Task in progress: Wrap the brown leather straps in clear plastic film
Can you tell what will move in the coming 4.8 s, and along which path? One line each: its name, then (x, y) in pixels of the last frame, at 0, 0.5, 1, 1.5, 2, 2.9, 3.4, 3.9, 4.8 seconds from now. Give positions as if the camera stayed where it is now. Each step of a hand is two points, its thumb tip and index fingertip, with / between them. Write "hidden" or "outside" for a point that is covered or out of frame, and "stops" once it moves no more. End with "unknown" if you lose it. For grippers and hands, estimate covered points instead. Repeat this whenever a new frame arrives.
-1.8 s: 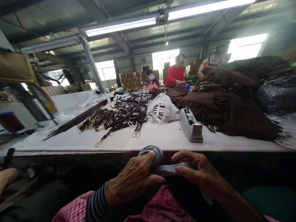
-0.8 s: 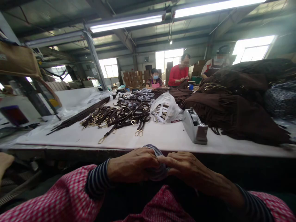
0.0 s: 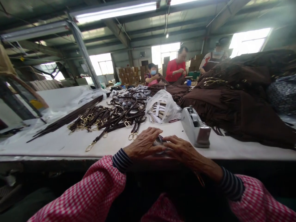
coiled strap in clear plastic film: (160, 143) (161, 145) (155, 140) (155, 138) (155, 140) (155, 149) (142, 160) (119, 182) (126, 153)
left hand: (165, 150)/(165, 137) (165, 155)/(164, 139) (155, 147)/(158, 143) (159, 145)/(157, 147) (161, 150)/(155, 147) (158, 162)/(153, 159) unknown
right hand: (168, 151)/(161, 147) (168, 151)/(163, 146) (163, 146)/(158, 144) (163, 144)/(159, 140) (169, 143)/(173, 148) (171, 142)/(174, 146) (146, 143)/(148, 146) (155, 114)/(154, 116) (152, 121)/(154, 123)

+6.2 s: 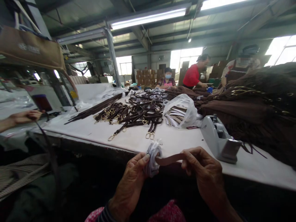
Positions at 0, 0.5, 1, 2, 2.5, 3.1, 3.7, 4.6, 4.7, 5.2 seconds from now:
coiled strap in clear plastic film: (154, 159) (146, 157) (149, 158) (167, 169) (160, 163) (163, 148) (167, 139) (169, 142) (169, 142) (165, 140)
white and brown paper strip: (170, 159) (166, 163) (159, 167) hidden hidden (170, 169) hidden hidden hidden hidden
left hand: (150, 155)/(156, 157) (145, 153)/(149, 155) (149, 162)/(150, 168) (167, 177)/(167, 184) (164, 172)/(161, 177) (170, 153)/(164, 154) (172, 147)/(171, 147) (173, 142)/(170, 137) (174, 142)/(171, 138) (171, 150)/(169, 145)
right hand: (185, 152)/(186, 158) (197, 174)/(186, 155) (168, 193)/(169, 200) (163, 173)/(166, 185) (164, 174)/(160, 181) (174, 177)/(166, 162) (177, 152)/(172, 154) (173, 146)/(172, 141) (172, 147)/(171, 145) (171, 146)/(171, 147)

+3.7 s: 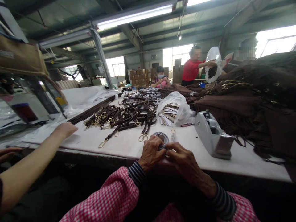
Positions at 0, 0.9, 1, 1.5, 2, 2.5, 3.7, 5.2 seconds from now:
left hand: (165, 148)/(164, 149) (166, 143)/(163, 138) (167, 143)/(163, 139) (165, 151)/(163, 147) (166, 150)/(164, 147) (168, 152)/(166, 147) (166, 150)/(166, 150) (164, 149)/(163, 147)
right hand: (170, 153)/(166, 156) (167, 147)/(165, 142) (166, 148)/(164, 146) (164, 147)/(165, 148) (165, 145)/(166, 147) (165, 147)/(158, 147) (163, 155)/(163, 151) (231, 131)/(232, 138)

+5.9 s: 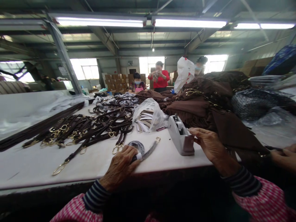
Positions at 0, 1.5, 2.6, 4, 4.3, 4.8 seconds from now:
coiled strap in clear plastic film: (136, 150) (133, 174) (128, 174) (123, 205) (126, 215) (126, 189)
white and brown paper strip: (139, 157) (136, 177) (131, 175) (131, 200) (136, 212) (131, 185)
left hand: (140, 158)/(139, 157) (138, 181)/(137, 180) (135, 177)/(134, 183) (136, 201)/(129, 209) (135, 221)/(127, 220) (119, 180)/(123, 183)
right hand: (190, 129)/(190, 132) (141, 185)/(147, 198) (135, 174)/(143, 185) (139, 193)/(125, 183) (130, 211)/(123, 201) (134, 183)/(135, 184)

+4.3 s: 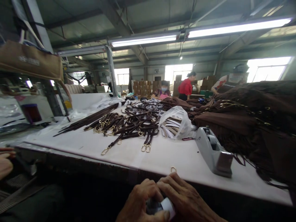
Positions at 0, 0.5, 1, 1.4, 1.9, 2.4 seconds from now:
coiled strap in clear plastic film: (160, 206) (159, 184) hidden hidden hidden hidden
white and brown paper strip: (168, 207) (163, 181) hidden hidden hidden hidden
brown leather strap with gold clasps: hidden hidden hidden (141, 126) (146, 131) (146, 151)
left hand: (168, 214)/(160, 211) (156, 172)/(156, 178) (139, 141)/(138, 144) (140, 144)/(139, 147) (139, 142)/(137, 145) (139, 167)/(139, 165)
right hand: (162, 205)/(156, 193) (164, 182)/(166, 183) unknown

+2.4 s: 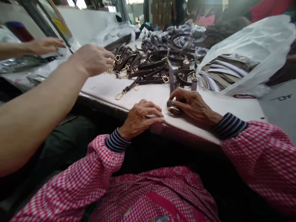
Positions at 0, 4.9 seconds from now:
left hand: (164, 122)/(164, 120) (140, 191)/(137, 186)
right hand: (172, 102)/(171, 102) (144, 180)/(150, 177)

